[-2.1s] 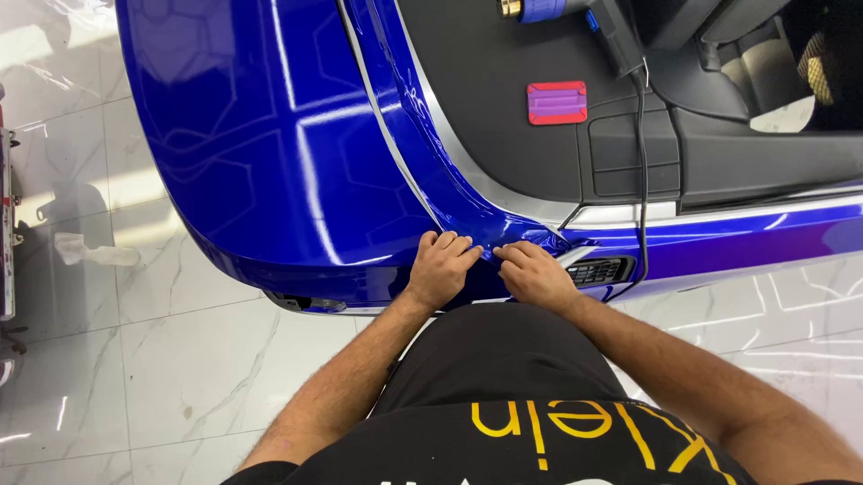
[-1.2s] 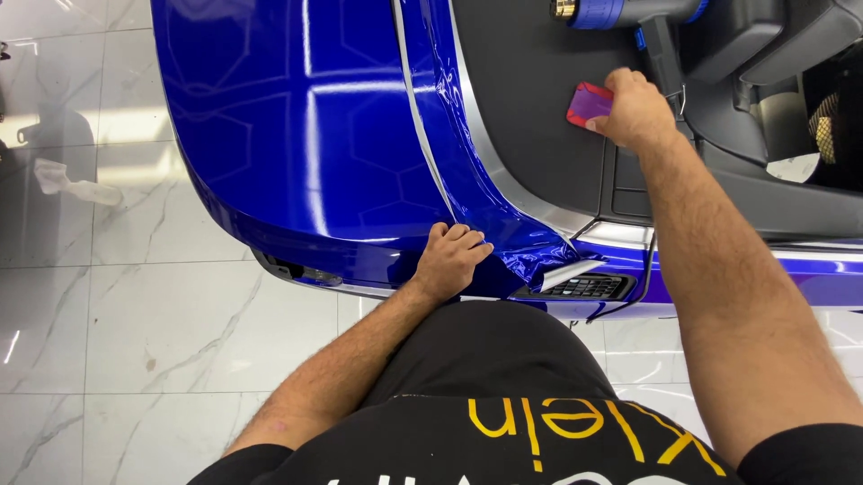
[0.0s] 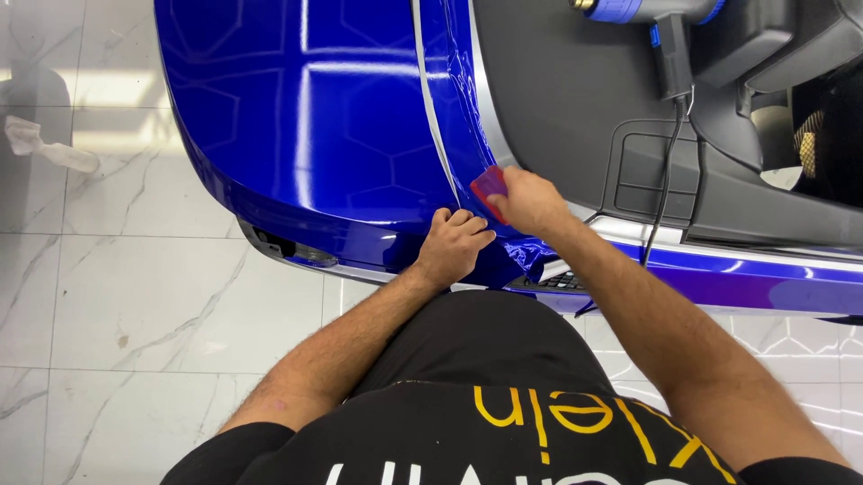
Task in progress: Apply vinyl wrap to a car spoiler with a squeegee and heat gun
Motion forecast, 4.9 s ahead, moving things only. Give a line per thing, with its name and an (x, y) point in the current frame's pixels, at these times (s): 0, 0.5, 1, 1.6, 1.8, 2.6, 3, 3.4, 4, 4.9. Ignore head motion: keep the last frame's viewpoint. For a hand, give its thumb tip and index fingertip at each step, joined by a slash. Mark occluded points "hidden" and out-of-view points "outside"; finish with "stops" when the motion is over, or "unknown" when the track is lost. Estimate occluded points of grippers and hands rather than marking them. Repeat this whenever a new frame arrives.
red and purple squeegee: (492, 191) (485, 179) (513, 162) (512, 198) (523, 201) (505, 198) (497, 183) (554, 192) (596, 257) (565, 270)
blue vinyl wrap strip: (507, 242) (510, 237) (511, 227) (509, 240) (511, 240) (511, 240) (509, 238) (511, 229) (516, 219) (520, 224)
left hand: (480, 236)/(490, 238) (483, 235)/(489, 238) (481, 240)/(487, 240) (481, 239)/(489, 237) (482, 239)/(489, 237) (484, 237)/(489, 237) (484, 237)/(489, 237) (483, 237)/(490, 234) (512, 189)/(516, 184) (528, 193)/(521, 195)
right hand: (491, 195)/(506, 190) (479, 186)/(497, 179) (505, 173)/(518, 156) (513, 206)/(523, 195) (521, 203)/(531, 192) (508, 209)/(520, 196) (497, 197)/(518, 187) (545, 203)/(563, 194) (586, 255)/(593, 257) (552, 272)/(560, 268)

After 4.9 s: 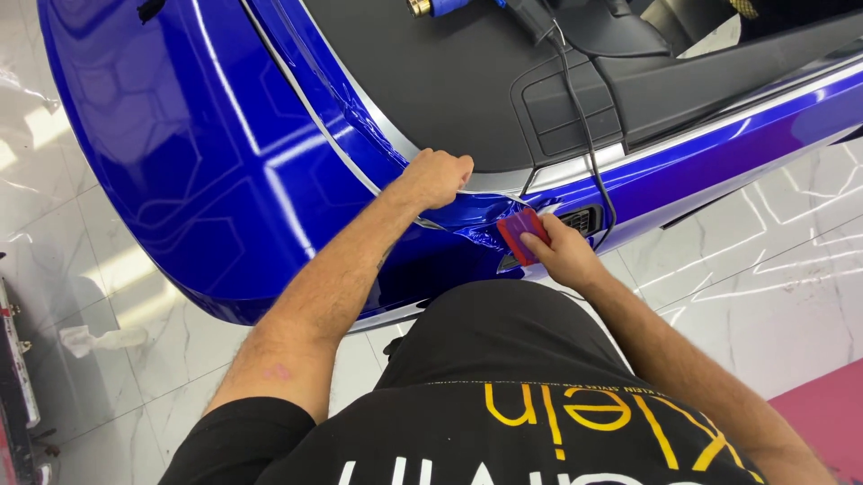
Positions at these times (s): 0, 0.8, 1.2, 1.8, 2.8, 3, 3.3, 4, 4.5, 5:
red and purple squeegee: (523, 234) (455, 228) (449, 224) (443, 218) (468, 220) (470, 223) (470, 218) (462, 221) (452, 214) (426, 205)
blue vinyl wrap strip: (472, 213) (469, 203) (473, 206) (475, 204) (437, 204) (437, 206) (435, 206) (430, 206) (420, 200) (408, 185)
right hand: (519, 241)/(527, 233) (462, 236)/(455, 231) (454, 234)/(448, 229) (447, 229)/(444, 223) (479, 232)/(469, 228) (480, 230)/(468, 228) (479, 226)/(469, 223) (468, 221)/(463, 222) (457, 223)/(453, 220) (436, 217)/(433, 213)

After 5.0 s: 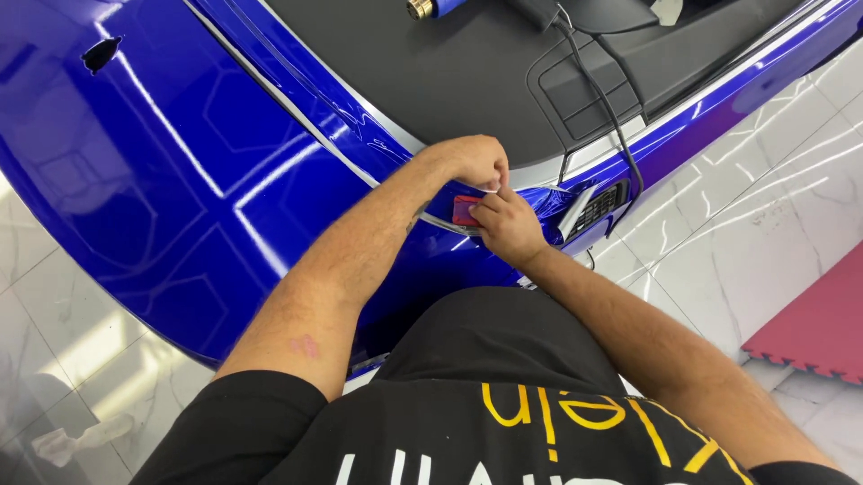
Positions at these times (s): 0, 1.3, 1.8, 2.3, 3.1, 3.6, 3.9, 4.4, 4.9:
red and purple squeegee: (468, 210) (398, 180) (432, 241) (600, 238) (507, 208) (517, 206) (526, 208) (636, 181) (645, 222)
blue vinyl wrap strip: (456, 193) (491, 195) (491, 195) (491, 195) (491, 195) (491, 195) (491, 195) (539, 205) (534, 215)
left hand: (500, 178)/(508, 183) (354, 204)/(361, 201) (370, 217)/(377, 212) (499, 238)/(499, 230) (507, 215)/(505, 217) (517, 211)/(511, 214) (515, 230)/(518, 211) (523, 235)/(520, 214) (541, 230)/(539, 238)
right hand: (481, 220)/(478, 217) (415, 195)/(416, 188) (443, 242)/(450, 236) (599, 241)/(604, 226) (517, 218)/(524, 220) (523, 217)/(525, 217) (539, 217)/(541, 215) (639, 187)/(649, 178) (600, 215)/(610, 210)

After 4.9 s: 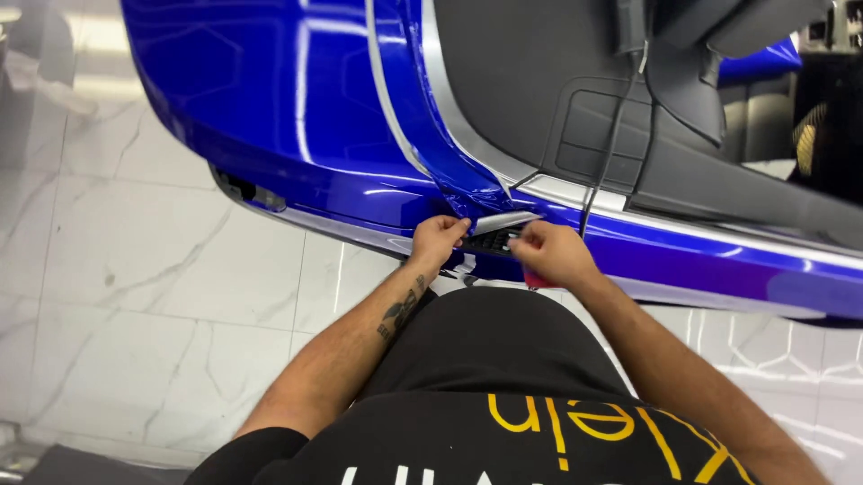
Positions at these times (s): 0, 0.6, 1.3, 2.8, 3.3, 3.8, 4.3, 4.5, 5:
red and purple squeegee: (537, 279) (529, 222) (519, 148) (465, 168) (461, 159) (480, 177) (482, 172) (554, 177) (568, 230)
blue vinyl wrap strip: (468, 199) (484, 209) (491, 206) (494, 209) (485, 201) (493, 210) (494, 215) (497, 207) (500, 208)
left hand: (466, 220)/(463, 228) (483, 207)/(470, 215) (486, 203)/(480, 216) (476, 210)/(477, 215) (476, 216)/(477, 215) (488, 221)/(478, 214) (501, 228)/(473, 217) (501, 213)/(474, 215) (504, 213)/(476, 214)
right hand: (510, 241)/(524, 249) (504, 258)/(512, 251) (512, 157)/(516, 157) (466, 174)/(482, 157) (454, 169)/(472, 152) (478, 183)/(497, 167) (482, 186)/(494, 167) (547, 181)/(540, 169) (530, 219)/(535, 212)

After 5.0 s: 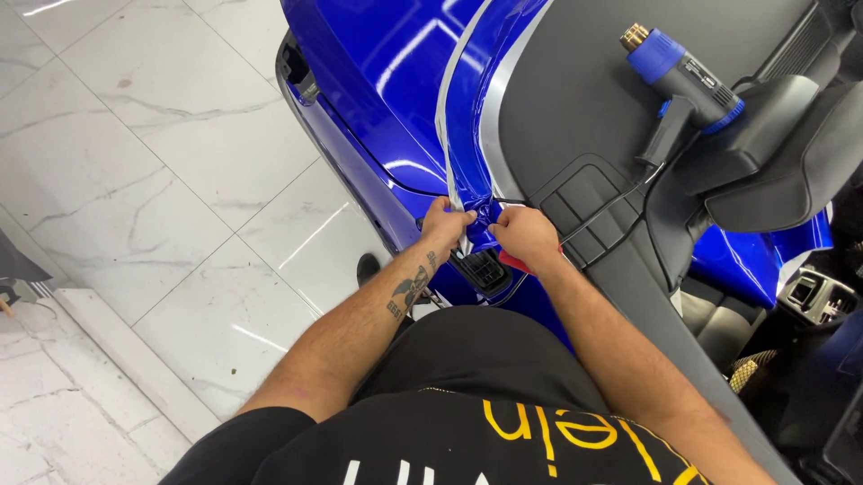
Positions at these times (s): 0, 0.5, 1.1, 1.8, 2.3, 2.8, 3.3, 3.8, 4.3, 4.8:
red and purple squeegee: (515, 261) (529, 250) (521, 236) (521, 240) (530, 242) (528, 193) (478, 175) (490, 169) (586, 203) (524, 281)
blue vinyl wrap strip: (476, 205) (475, 208) (471, 208) (481, 213) (480, 212) (482, 215) (483, 224) (480, 222) (475, 214) (471, 212)
left hand: (477, 214)/(456, 206) (478, 222)/(464, 217) (483, 216)/(471, 220) (480, 204)/(466, 223) (479, 205)/(466, 223) (481, 211)/(471, 226) (480, 211)/(471, 227) (478, 209)/(467, 224) (439, 237)/(427, 242) (499, 187)/(498, 189)
right hand: (493, 231)/(501, 231) (494, 219)/(501, 231) (482, 196)/(503, 212) (489, 209)/(497, 219) (488, 205)/(517, 230) (514, 200)/(524, 193) (471, 183)/(490, 171) (482, 176)/(498, 164) (582, 198)/(593, 203) (529, 240)/(526, 244)

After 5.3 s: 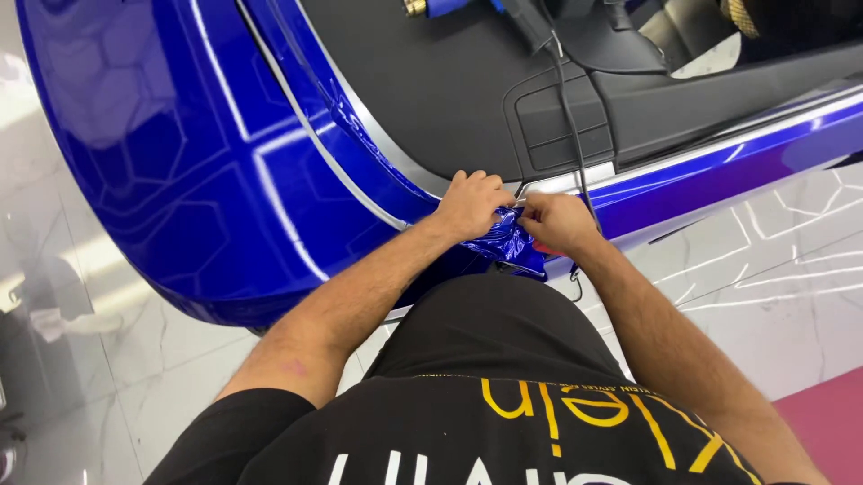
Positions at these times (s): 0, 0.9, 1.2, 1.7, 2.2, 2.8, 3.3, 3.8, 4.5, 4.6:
red and purple squeegee: (546, 248) (553, 247) (579, 209) (456, 133) (461, 123) stops
blue and black heat gun: (496, 7) (496, 7) (496, 7) (496, 7) outside (678, 309) (550, 357) (506, 342) (487, 322) (482, 313)
right hand: (525, 222)/(530, 218) (521, 219)/(527, 217) (546, 165)/(549, 172) (436, 104)/(451, 85) (497, 31)/(523, 11) (617, 325)/(636, 321) (534, 378)/(553, 353) (504, 374)/(518, 353) (496, 359)/(511, 331) (496, 350)/(509, 323)

